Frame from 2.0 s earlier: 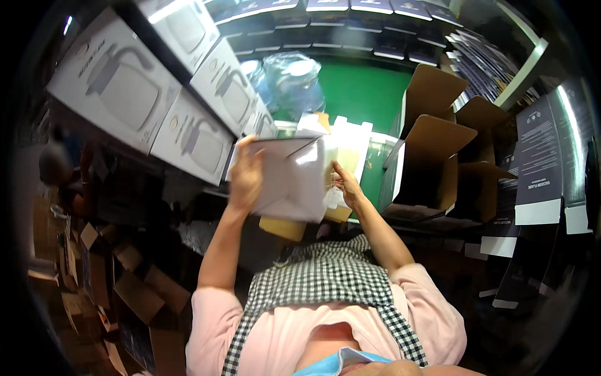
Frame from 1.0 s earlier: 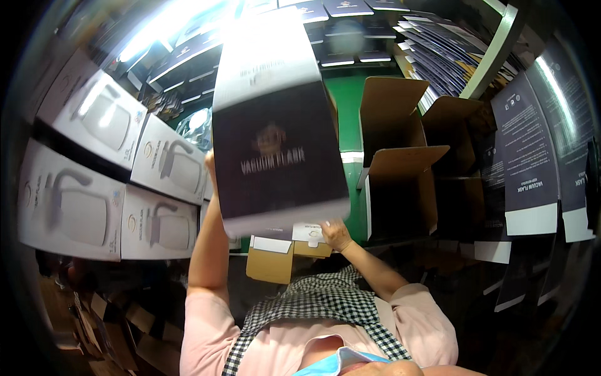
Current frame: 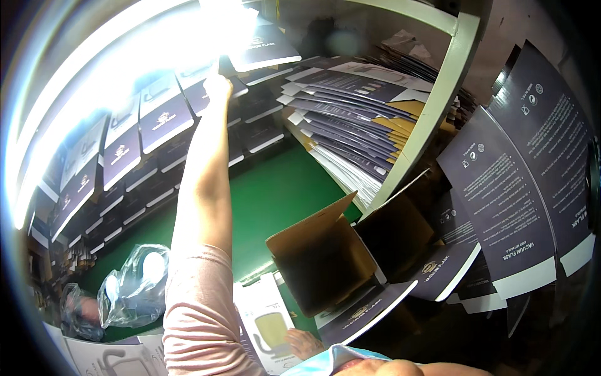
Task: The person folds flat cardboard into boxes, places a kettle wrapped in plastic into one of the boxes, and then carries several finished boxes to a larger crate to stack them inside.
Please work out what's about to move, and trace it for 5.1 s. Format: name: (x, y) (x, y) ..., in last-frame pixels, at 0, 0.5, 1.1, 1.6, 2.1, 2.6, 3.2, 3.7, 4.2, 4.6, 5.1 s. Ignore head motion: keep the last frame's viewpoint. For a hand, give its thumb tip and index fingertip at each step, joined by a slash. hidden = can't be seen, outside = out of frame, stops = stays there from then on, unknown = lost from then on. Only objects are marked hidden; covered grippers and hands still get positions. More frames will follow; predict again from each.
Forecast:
purple and white vacuum flask box: (263, 324) (263, 324) (246, 316) (231, 323) (232, 348) (253, 353) (260, 359) (260, 371) (269, 374) (267, 350) outside
left hand: (220, 76)/(214, 64) (239, 236)/(222, 222) (232, 364)/(205, 362) outside unknown
right hand: (291, 345)/(286, 336) (290, 342)/(297, 319) (285, 345)/(288, 338) (223, 341)/(229, 280) (227, 368)/(193, 337) outside/(191, 373) outside outside outside (298, 335)/(294, 334) outside

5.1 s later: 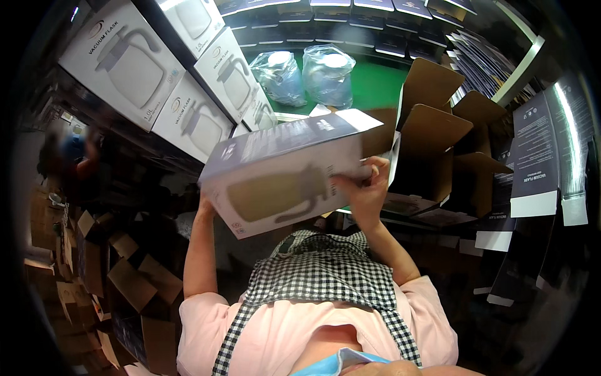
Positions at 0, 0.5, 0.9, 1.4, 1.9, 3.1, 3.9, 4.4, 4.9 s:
purple and white vacuum flask box: (286, 174) (305, 146) (337, 18) outside outside hidden outside stops
purple and white vacuum flask box: (300, 119) (300, 119) (300, 119) (300, 119) (300, 119) (325, 152) (301, 104) (288, 128) (305, 151)
left hand: (217, 163)/(220, 154) (263, 164)/(267, 163) (293, 62)/(290, 56) outside (391, 1)/outside (301, 190)/(284, 165) (269, 164)/(267, 158) (290, 167)/(308, 144) (266, 116)/(287, 109)
right hand: (342, 172)/(349, 165) (296, 202)/(283, 196) (335, 187)/(333, 177) (333, 197)/(340, 183) (332, 197)/(340, 184) (341, 172)/(362, 168) (373, 121)/(378, 114) (368, 64)/(368, 57) (300, 143)/(324, 96)

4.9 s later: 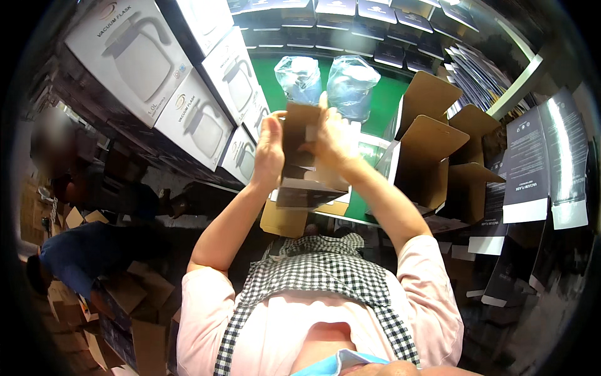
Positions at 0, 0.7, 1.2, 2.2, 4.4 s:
purple and white vacuum flask box: (310, 160) (277, 160) (281, 159) (287, 169) (344, 133)
left hand: (266, 122)/(286, 115) (223, 136)/(245, 127) (231, 133)/(253, 127) (281, 159)/(266, 132) (297, 119)/(297, 117)
right hand: (296, 149)/(321, 102) (273, 194)/(275, 136) (281, 179)/(293, 144) (317, 167)/(311, 171) (336, 176)/(333, 161)

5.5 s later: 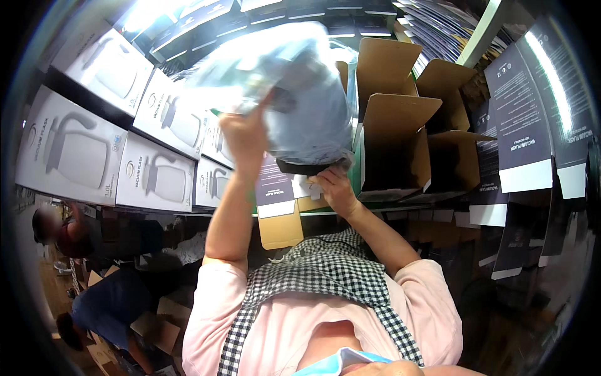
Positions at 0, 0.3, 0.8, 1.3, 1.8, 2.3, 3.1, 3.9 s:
purple and white vacuum flask box: (310, 167) (316, 143) (295, 143) (287, 153) (285, 155) (288, 156) stops
blue kettle in plastic bag: (296, 99) (318, 149) (286, 141) hidden hidden hidden hidden hidden
left hand: (264, 102)/(264, 104) (298, 159)/(292, 141) (277, 164)/(267, 138) (276, 153)/(275, 135) (269, 179)/(265, 153) (272, 179)/(265, 155) (282, 181)/(280, 172) (280, 158)/(266, 143)
right hand: (320, 184)/(316, 175) (318, 189)/(312, 182) (287, 143)/(300, 118) (315, 142)/(304, 134) (298, 179)/(297, 152) (298, 182)/(295, 158) (293, 194)/(292, 194) (295, 185)/(289, 177)

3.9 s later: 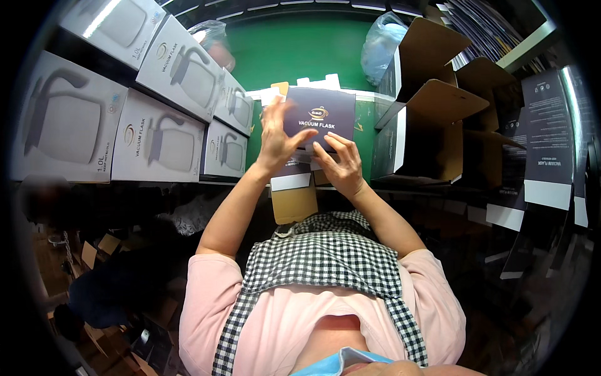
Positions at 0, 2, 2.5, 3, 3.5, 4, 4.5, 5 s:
purple and white vacuum flask box: (318, 124) (356, 111) stops
purple and white vacuum flask box: (423, 136) (423, 136) (408, 169) (410, 170) (420, 136) (423, 143) (422, 143) (411, 150)
blue kettle in plastic bag: (381, 49) (296, 9) (473, 134) (458, 150) (466, 150) (445, 153) (418, 164) hidden
left hand: (307, 127)/(292, 109) (250, 31)/(244, 26) (410, 108)/(416, 87) (429, 130)/(422, 116) (406, 153)/(405, 125) (384, 164)/(377, 141) (382, 174)/(380, 143) (407, 204)/(403, 165)
right hand: (321, 159)/(316, 149) (356, 172)/(375, 146) (393, 185)/(396, 178) (395, 192)/(395, 180) (428, 168)/(449, 152) (457, 134)/(445, 115) (408, 146)/(406, 148) (412, 150)/(422, 130)

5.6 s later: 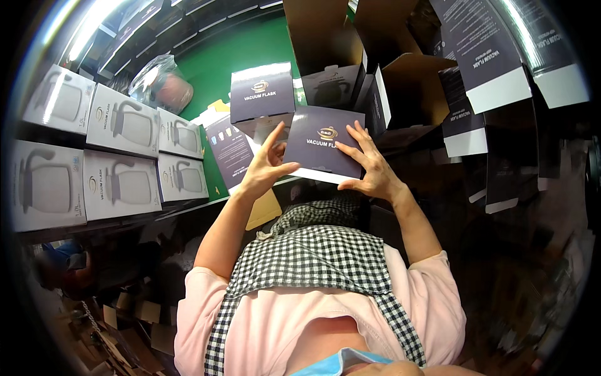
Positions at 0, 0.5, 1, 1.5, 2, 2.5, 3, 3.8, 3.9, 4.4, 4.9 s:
purple and white vacuum flask box: (325, 143) (329, 136) (326, 137) (327, 142) (325, 142) (326, 140) (325, 141) (326, 140) (326, 139) (333, 127) (337, 95)
left hand: (304, 168)/(299, 133) (299, 164)/(299, 141) (296, 172)/(301, 148) (312, 169)/(315, 155) (307, 142)/(293, 134) (309, 142)/(302, 136) (307, 139)/(303, 139) (307, 140)/(302, 140) (308, 140)/(302, 141) (315, 133)/(313, 131) (237, 108)/(234, 104)
right hand: (338, 186)/(339, 145) (339, 173)/(341, 141) (332, 180)/(332, 145) (326, 185)/(323, 186) (326, 178)/(320, 168) (324, 181)/(322, 171) (324, 180)/(322, 174) (322, 178)/(322, 173) (320, 176)/(323, 172) (334, 162)/(365, 127) (324, 117)/(339, 100)

